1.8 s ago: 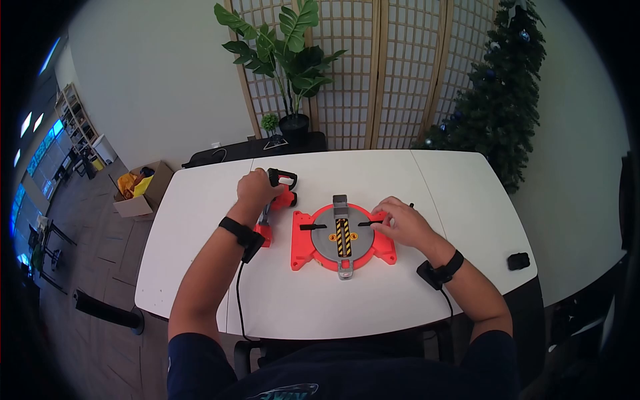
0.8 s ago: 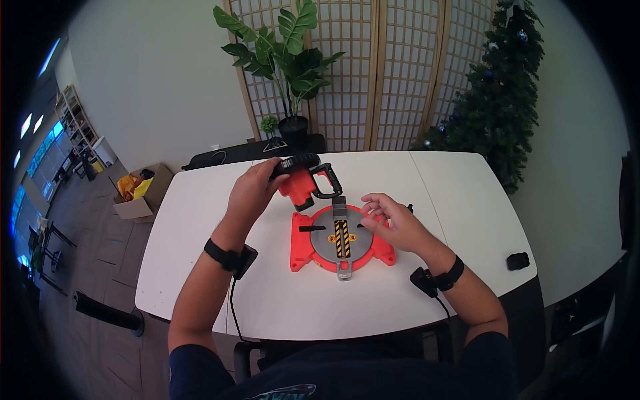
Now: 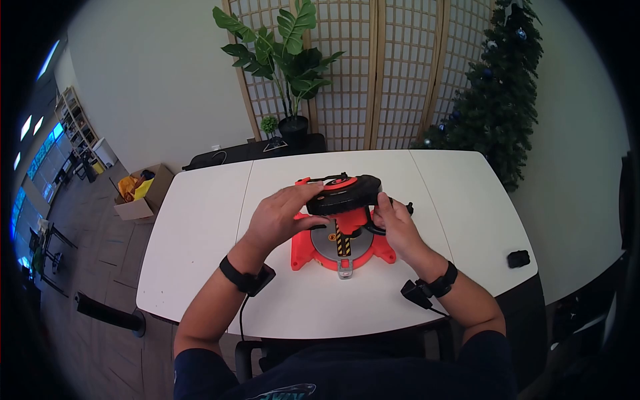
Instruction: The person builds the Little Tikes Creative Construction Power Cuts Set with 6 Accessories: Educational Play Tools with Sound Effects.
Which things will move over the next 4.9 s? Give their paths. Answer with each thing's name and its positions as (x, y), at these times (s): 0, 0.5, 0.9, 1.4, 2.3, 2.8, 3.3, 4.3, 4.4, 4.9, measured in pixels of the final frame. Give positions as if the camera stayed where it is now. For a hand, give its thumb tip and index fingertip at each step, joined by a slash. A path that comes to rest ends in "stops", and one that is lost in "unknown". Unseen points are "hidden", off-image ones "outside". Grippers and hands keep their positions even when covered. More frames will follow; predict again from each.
black and orange toy saw head: (343, 198) (351, 198) (352, 208) (346, 211) (348, 219) (345, 208) (337, 189) (336, 181) (337, 181) (346, 184)
left hand: (323, 220)/(320, 184) (304, 209)/(298, 191) (311, 216)/(307, 201) (314, 206)/(304, 194) (315, 214)/(310, 203) (321, 215)/(315, 202) (322, 199)/(319, 185) (336, 200)/(336, 177) (336, 199)/(336, 176) (317, 206)/(318, 184)
right hand: (382, 188)/(372, 211) (394, 191)/(396, 208) (401, 202)/(401, 214) (383, 243)/(388, 222) (370, 240)/(393, 223) (362, 228)/(389, 207) (350, 202)/(373, 186) (346, 172)/(358, 160) (348, 172)/(359, 159) (359, 172)/(368, 164)

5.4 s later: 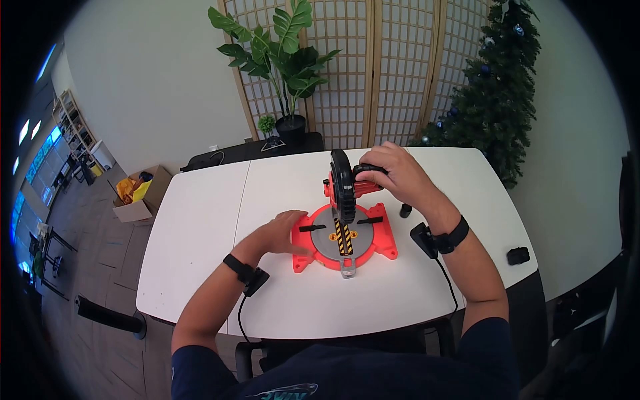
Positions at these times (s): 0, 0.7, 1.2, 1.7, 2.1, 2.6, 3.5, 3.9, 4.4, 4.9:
black and orange toy saw head: (344, 185) (342, 186) (342, 185) (342, 189) (343, 193) stops
left hand: (310, 253)/(304, 212) (324, 215)/(311, 183) (334, 203)/(332, 180) (334, 207)/(335, 183) (332, 205)/(330, 187) (328, 205)/(330, 188) (328, 204)/(329, 188) (326, 203)/(326, 186) (325, 204)/(317, 186) (321, 202)/(317, 188)
right hand: (360, 174)/(366, 164) (359, 174)/(364, 164) (359, 173)/(364, 163) (356, 179)/(366, 169) (356, 190)/(370, 180) (358, 196)/(371, 185) (358, 200)/(372, 188) (361, 195)/(368, 185) (359, 186)/(362, 174) (359, 194)/(364, 181)

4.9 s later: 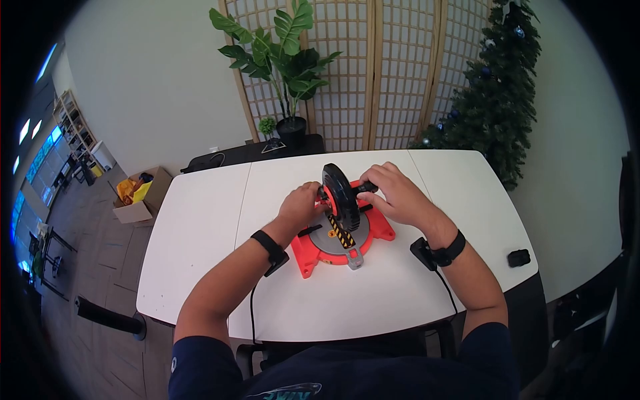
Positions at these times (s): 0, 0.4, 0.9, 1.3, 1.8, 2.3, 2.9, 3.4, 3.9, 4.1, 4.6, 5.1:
black and orange toy saw head: (341, 197) (343, 201) (344, 211) (345, 216) (344, 216) (342, 203) (339, 193) (342, 196) (342, 196) (341, 196) (339, 192) (339, 189)
left hand: (322, 204)/(318, 190) (325, 210)/(315, 183) (325, 259)/(304, 221) (323, 261)/(304, 220) (321, 262)/(305, 220) (319, 262)/(304, 220) (319, 262)/(305, 219) (319, 261)/(304, 219) (316, 264)/(304, 218) (313, 265)/(304, 218) (306, 256)/(306, 211) (306, 250)/(304, 201)
right hand: (361, 196)/(366, 183) (364, 206)/(370, 192) (365, 237)/(375, 215) (365, 254)/(375, 229) (369, 243)/(375, 227) (371, 207)/(374, 192) (367, 180)/(367, 169) (390, 173)/(393, 160) (378, 237)/(362, 198) (381, 238)/(360, 200) (376, 239)/(360, 200) (372, 238)/(365, 197)

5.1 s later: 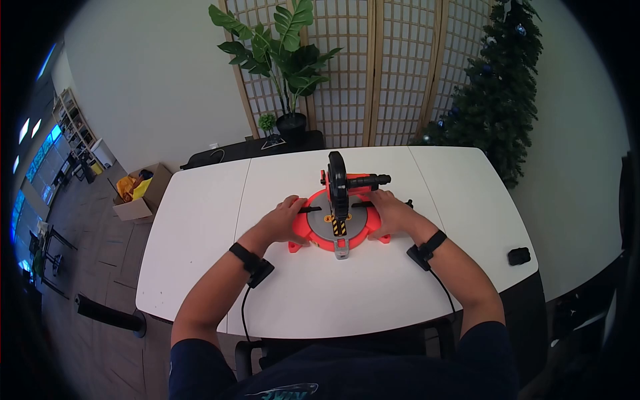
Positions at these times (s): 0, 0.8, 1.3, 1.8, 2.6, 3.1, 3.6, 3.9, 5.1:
black screw knob: (409, 204) (407, 208) (399, 210) (358, 264) (345, 270) stops
right hand: (372, 234)/(365, 193) (403, 212)/(409, 195) (393, 215)/(404, 200) (356, 259)/(357, 257) (342, 260)/(343, 265) (342, 264)/(342, 267) (344, 262)/(343, 264) stops

